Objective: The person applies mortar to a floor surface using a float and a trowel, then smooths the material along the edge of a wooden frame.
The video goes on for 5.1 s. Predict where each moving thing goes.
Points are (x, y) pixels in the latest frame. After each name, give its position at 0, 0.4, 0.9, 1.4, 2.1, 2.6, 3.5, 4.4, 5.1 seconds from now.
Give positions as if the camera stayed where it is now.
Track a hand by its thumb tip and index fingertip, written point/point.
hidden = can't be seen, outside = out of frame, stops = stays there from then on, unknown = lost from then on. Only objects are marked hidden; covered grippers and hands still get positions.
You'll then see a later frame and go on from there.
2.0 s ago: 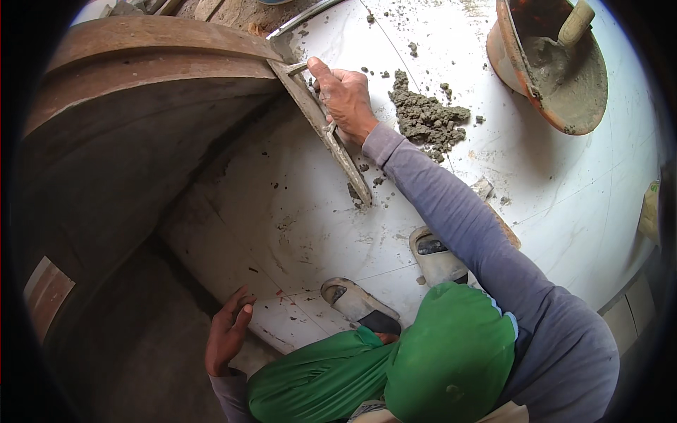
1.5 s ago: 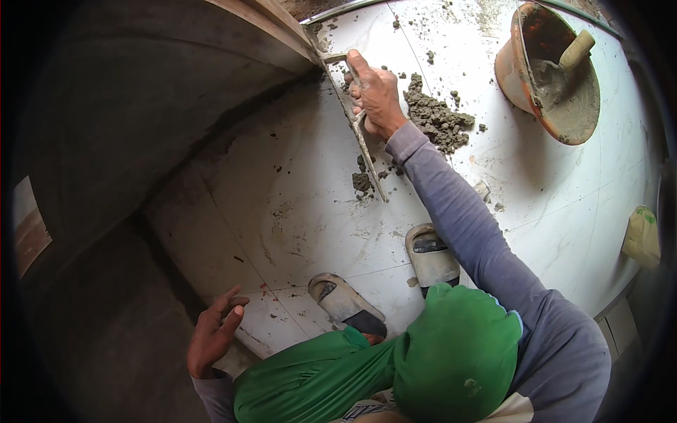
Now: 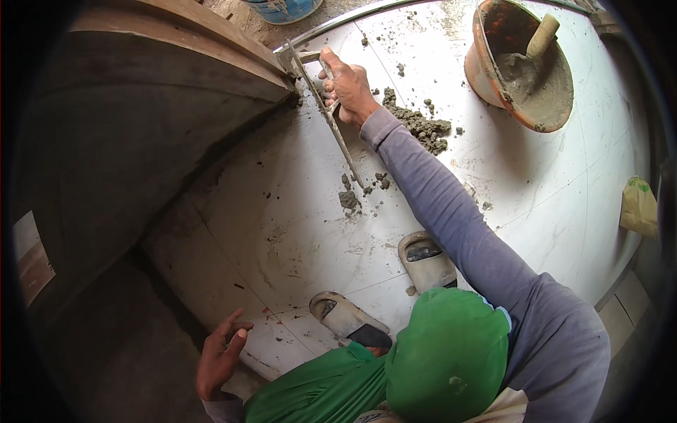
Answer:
plastering float with loop handle: (326, 111) (318, 110) (312, 108) (339, 121) (312, 107) (310, 103) (310, 100) (329, 91) (314, 108)
left hand: (246, 332)/(239, 311) (245, 332)/(238, 311) (247, 333)/(239, 312) (246, 337)/(242, 315) (193, 303)/(186, 285) (215, 305)/(207, 287) (221, 311)/(213, 293) (227, 314)/(219, 296) (231, 321)/(223, 301)
right hand: (324, 49)/(321, 73) (311, 40)/(309, 67) (309, 41)/(307, 68) (334, 54)/(331, 80) (307, 44)/(308, 69) (303, 43)/(304, 69) (308, 37)/(306, 65) (324, 34)/(324, 59) (312, 42)/(311, 68)

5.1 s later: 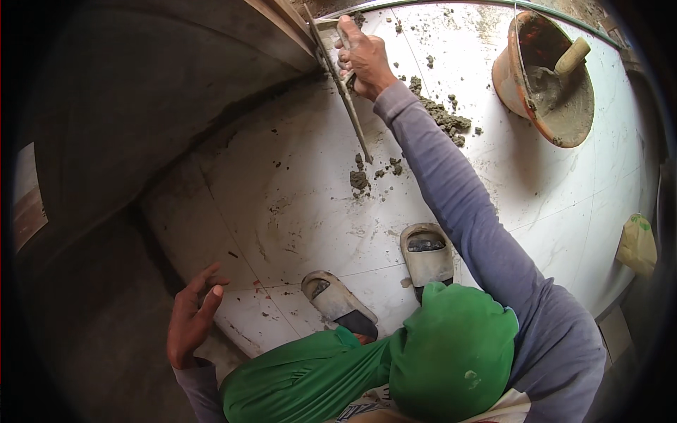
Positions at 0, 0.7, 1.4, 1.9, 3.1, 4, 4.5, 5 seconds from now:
plastering float with loop handle: (340, 82) (343, 79) (341, 80) (368, 118) (309, 241) (307, 239) (310, 240) (315, 242)
left hand: (222, 288)/(216, 265) (225, 291)/(220, 270) (231, 288)/(223, 267) (238, 290)/(231, 267) (243, 294)/(237, 270) (247, 177)/(245, 177) (247, 179)/(240, 180) (262, 189)/(243, 184)
right hand: (349, 17)/(343, 43) (350, 12)/(340, 39) (345, 21)/(340, 47) (375, 56)/(368, 85) (333, 243)/(335, 241) (354, 256)/(357, 247) (375, 273)/(377, 267) (380, 269)/(382, 263)

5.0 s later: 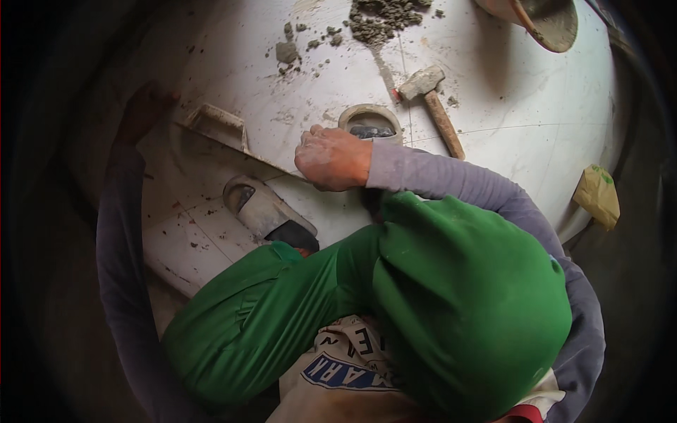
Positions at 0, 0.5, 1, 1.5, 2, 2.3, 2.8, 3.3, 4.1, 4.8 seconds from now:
plastering float with loop handle: (233, 144) (235, 140) (223, 141) (216, 158) (271, 79) (314, 15) outside outside outside outside
left hand: (174, 96)/(154, 98) (182, 98)/(158, 99) (177, 92)/(158, 99) (174, 97)/(155, 106) (183, 67)/(169, 75) (251, 13)/outside outside outside (257, 8)/(228, 9) outside/(230, 8)
right hand: (313, 170)/(315, 163) (331, 176)/(332, 171) (229, 132)/(237, 101) (209, 144)/(215, 129) (283, 51)/(294, 44) outside outside outside unknown

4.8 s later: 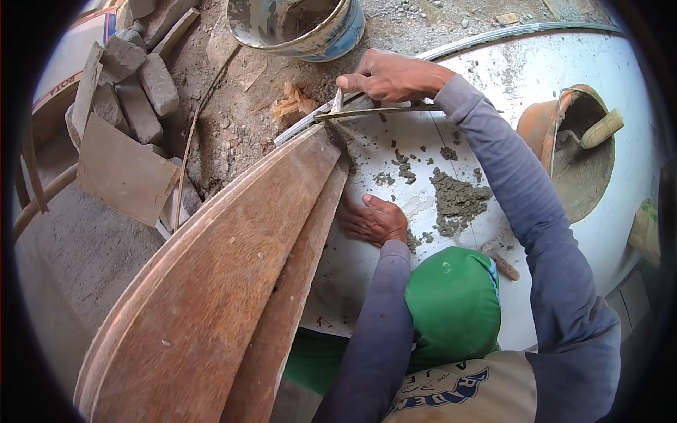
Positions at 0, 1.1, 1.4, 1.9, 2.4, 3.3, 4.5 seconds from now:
plastering float with loop handle: (386, 110) (397, 151) (386, 146) (361, 194) (370, 189) stops
left hand: (368, 194)/(341, 197) (365, 192)/(341, 189) (364, 191)/(338, 187) (362, 193)/(339, 189) (361, 194)/(343, 185) (346, 235)/(333, 229) (347, 235)/(334, 230)
right hand: (334, 81)/(382, 92) (357, 88)/(376, 118) (347, 83)/(363, 116) (366, 122)/(362, 148) (367, 119)/(364, 140) (368, 111)/(366, 124) (362, 113)/(366, 127)

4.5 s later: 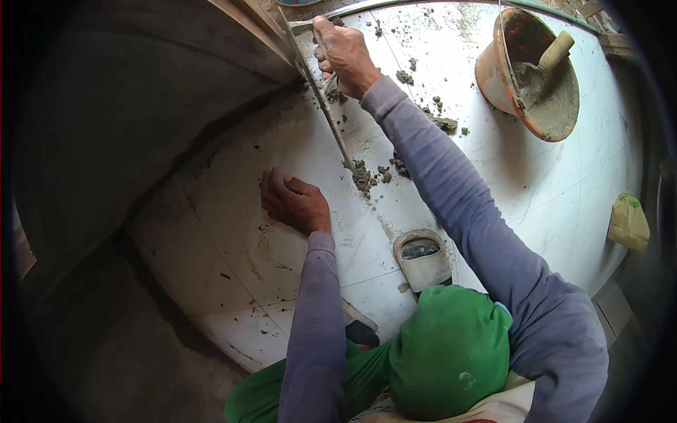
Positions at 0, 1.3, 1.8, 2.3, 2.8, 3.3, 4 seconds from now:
plastering float with loop handle: (316, 90) (313, 103) (295, 95) (303, 98) (349, 131) (315, 119) (319, 120)
left hand: (289, 177)/(275, 171) (284, 178)/(272, 171) (281, 181)/(268, 174) (283, 182)/(269, 174) (282, 183)/(269, 176) (282, 182)/(268, 174) (289, 151)/(266, 147)
right hand: (319, 21)/(322, 42) (315, 34)/(324, 61) (303, 25)/(309, 54) (311, 32)/(314, 61) (359, 64)/(348, 87) (321, 57)/(322, 87) (329, 68)/(326, 97)

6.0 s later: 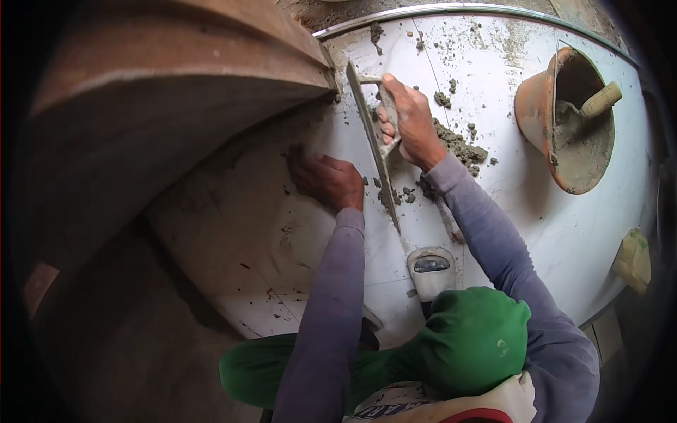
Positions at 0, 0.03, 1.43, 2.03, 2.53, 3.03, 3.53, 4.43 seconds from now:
plastering float with loop handle: (374, 143) (369, 142) (384, 119) (425, 162) (498, 195) stops
wooden-handled trowel: (582, 114) (582, 114) (582, 114) (582, 114) (582, 114) (581, 101) (627, 157) (440, 56)
left hand: (315, 155)/(295, 147) (315, 155)/(296, 147) (292, 368)/(317, 360) (283, 289)/(273, 269) (278, 285)/(271, 269) (278, 278)/(270, 261) (263, 262)/(257, 246) (267, 269)/(261, 254)
right hand: (387, 75)/(379, 99) (378, 74)/(372, 99) (403, 65)/(396, 97) (440, 113)/(440, 146) (504, 186)/(513, 186) (584, 89)/(581, 80) (611, 203)/(619, 193) (456, 96)/(460, 85)

